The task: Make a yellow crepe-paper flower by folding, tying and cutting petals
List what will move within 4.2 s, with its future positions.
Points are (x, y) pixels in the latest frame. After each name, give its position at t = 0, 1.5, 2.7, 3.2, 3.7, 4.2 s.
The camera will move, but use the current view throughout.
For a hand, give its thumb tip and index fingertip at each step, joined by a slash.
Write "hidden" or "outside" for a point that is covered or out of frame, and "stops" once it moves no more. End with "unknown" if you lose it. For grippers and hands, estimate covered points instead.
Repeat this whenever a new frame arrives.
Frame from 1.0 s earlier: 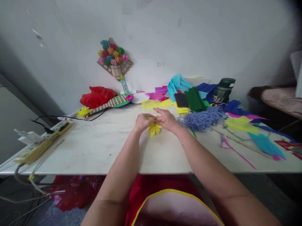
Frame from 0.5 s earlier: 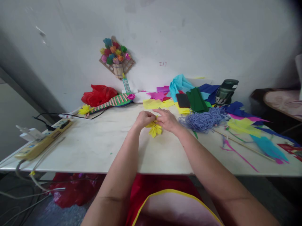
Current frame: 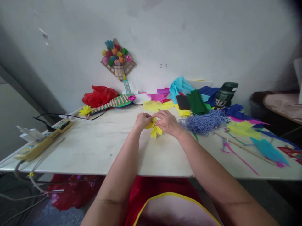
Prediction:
yellow crepe-paper flower: (155, 127) (156, 121) (157, 123) (159, 123) stops
left hand: (152, 119)/(152, 120) (159, 121)/(158, 120) (159, 124)/(158, 124) stops
right hand: (156, 123)/(156, 126) (161, 117)/(157, 119) (160, 116)/(159, 120) (164, 114)/(162, 113) (163, 116)/(162, 116) (164, 117)/(163, 116)

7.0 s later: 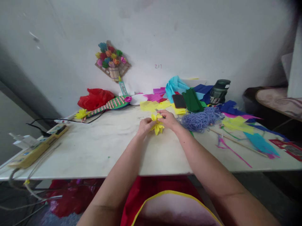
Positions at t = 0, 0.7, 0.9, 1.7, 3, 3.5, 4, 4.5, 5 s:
yellow crepe-paper flower: (157, 124) (155, 123) (155, 122) (155, 124) (156, 123) (156, 124) (152, 118) (145, 116) (146, 117)
left hand: (157, 121)/(155, 124) (156, 123)/(155, 125) (155, 123)/(153, 126) (156, 123)/(153, 126) (156, 124)/(154, 125) (156, 124)/(154, 125) (152, 119)/(150, 121) (145, 116)/(144, 118) (147, 117)/(145, 118)
right hand: (158, 119)/(159, 120) (158, 119)/(159, 121) (157, 119)/(158, 121) (156, 120)/(157, 121) (159, 118)/(157, 118) (159, 119)/(158, 118) (162, 111)/(162, 111) (154, 124)/(150, 122) (153, 123)/(150, 122)

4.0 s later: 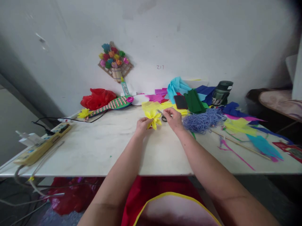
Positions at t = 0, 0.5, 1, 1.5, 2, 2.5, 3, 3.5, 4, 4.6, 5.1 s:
yellow crepe-paper flower: (153, 119) (147, 116) (147, 117) (148, 117) (148, 118) (148, 118) (150, 119) (154, 122) (155, 121) (156, 123) (157, 123)
left hand: (154, 119)/(152, 121) (147, 116)/(146, 118) (148, 117)/(147, 118) (150, 118)/(148, 119) (151, 119)/(149, 120) (151, 119)/(149, 120) (152, 120)/(149, 120) (155, 122)/(152, 120) (156, 122)/(152, 118) unknown
right hand: (164, 112)/(164, 112) (155, 124)/(152, 122) (154, 123)/(151, 122) (153, 123)/(151, 123) (153, 123)/(151, 124) (153, 123)/(152, 126) (154, 125)/(151, 124) (159, 117)/(157, 116) (159, 117)/(156, 117) (158, 118)/(158, 118) (159, 118)/(160, 119)

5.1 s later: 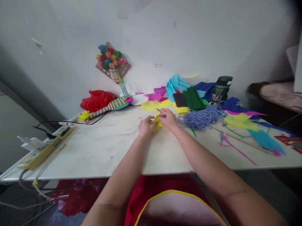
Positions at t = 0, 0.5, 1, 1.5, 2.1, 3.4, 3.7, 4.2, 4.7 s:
right hand: (159, 117)/(159, 118) (159, 118)/(159, 118) (159, 119)/(158, 118) (159, 119)/(158, 119) (159, 122)/(158, 122) (158, 120)/(159, 122) (158, 119)/(159, 122) (158, 121)/(155, 123) (159, 121)/(155, 123)

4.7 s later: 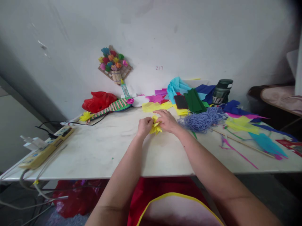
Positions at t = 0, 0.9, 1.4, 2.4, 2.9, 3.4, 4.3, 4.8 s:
left hand: (153, 120)/(153, 123) (148, 114)/(152, 116) (158, 121)/(156, 118) (153, 121)/(153, 120) (153, 122)/(154, 121) (154, 121)/(153, 121) (155, 122)/(153, 119) (156, 123)/(155, 119)
right hand: (160, 122)/(156, 124) (159, 120)/(161, 123) (161, 117)/(164, 121) (162, 113)/(160, 113) (163, 115)/(158, 115) (157, 118)/(155, 116) (158, 117)/(158, 116) (158, 117)/(159, 118)

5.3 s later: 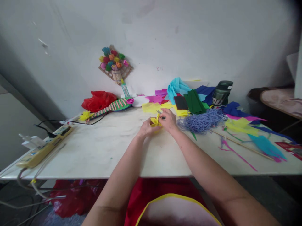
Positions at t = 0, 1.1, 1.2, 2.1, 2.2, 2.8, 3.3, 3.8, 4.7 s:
yellow crepe-paper flower: (155, 121) (157, 120) (157, 120) (155, 119) (155, 120) (152, 120) (149, 119) (154, 121) (193, 117)
right hand: (160, 118)/(159, 119) (162, 117)/(162, 118) (162, 117)/(162, 118) (159, 119)/(160, 121) (158, 119)/(160, 122) (165, 118)/(159, 114) (180, 114)/(177, 112) (173, 118)/(171, 116) (226, 130)/(222, 129)

